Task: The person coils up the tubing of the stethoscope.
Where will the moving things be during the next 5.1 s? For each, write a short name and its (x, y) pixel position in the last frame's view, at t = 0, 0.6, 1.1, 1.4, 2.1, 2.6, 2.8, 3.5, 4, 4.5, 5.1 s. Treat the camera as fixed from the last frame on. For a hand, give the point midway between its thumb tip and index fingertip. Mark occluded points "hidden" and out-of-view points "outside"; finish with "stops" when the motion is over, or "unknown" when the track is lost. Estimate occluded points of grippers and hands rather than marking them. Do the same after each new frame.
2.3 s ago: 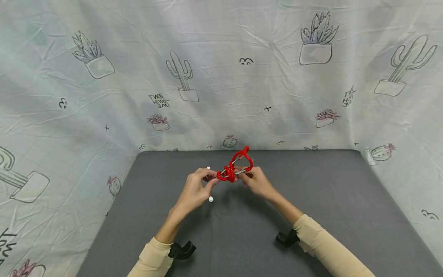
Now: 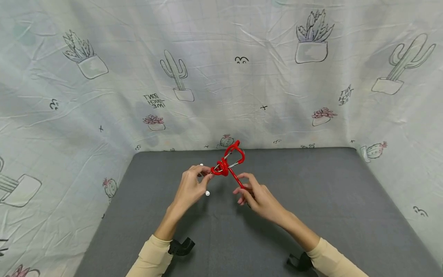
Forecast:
red stethoscope: (224, 166) (225, 169) (228, 173) (231, 174) (234, 172) (237, 171) (237, 171) (239, 171) (240, 171) (238, 172) (238, 177)
left hand: (211, 176) (212, 178) (214, 182) (215, 184) (218, 183) (222, 181) (222, 181) (224, 181) (225, 182) (222, 183) (223, 187)
right hand: (235, 188) (237, 196) (241, 194) (238, 188) (248, 172) (244, 169) (243, 170) (251, 166) (257, 162) (255, 159) (250, 159)

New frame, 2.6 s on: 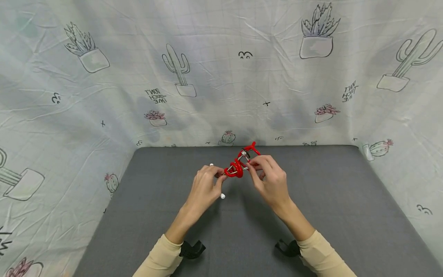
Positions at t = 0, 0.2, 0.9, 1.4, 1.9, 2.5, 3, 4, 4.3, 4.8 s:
red stethoscope: (239, 168) (239, 168) (241, 167) (242, 167) (240, 168) (240, 174) (240, 180) (245, 190) stops
left hand: (224, 177) (224, 177) (226, 177) (227, 178) (224, 179) (225, 183) (225, 189) (232, 195) (230, 195) (228, 198)
right hand: (247, 165) (245, 166) (253, 162) (259, 158) (257, 156) (252, 155) (253, 167) (256, 182) stops

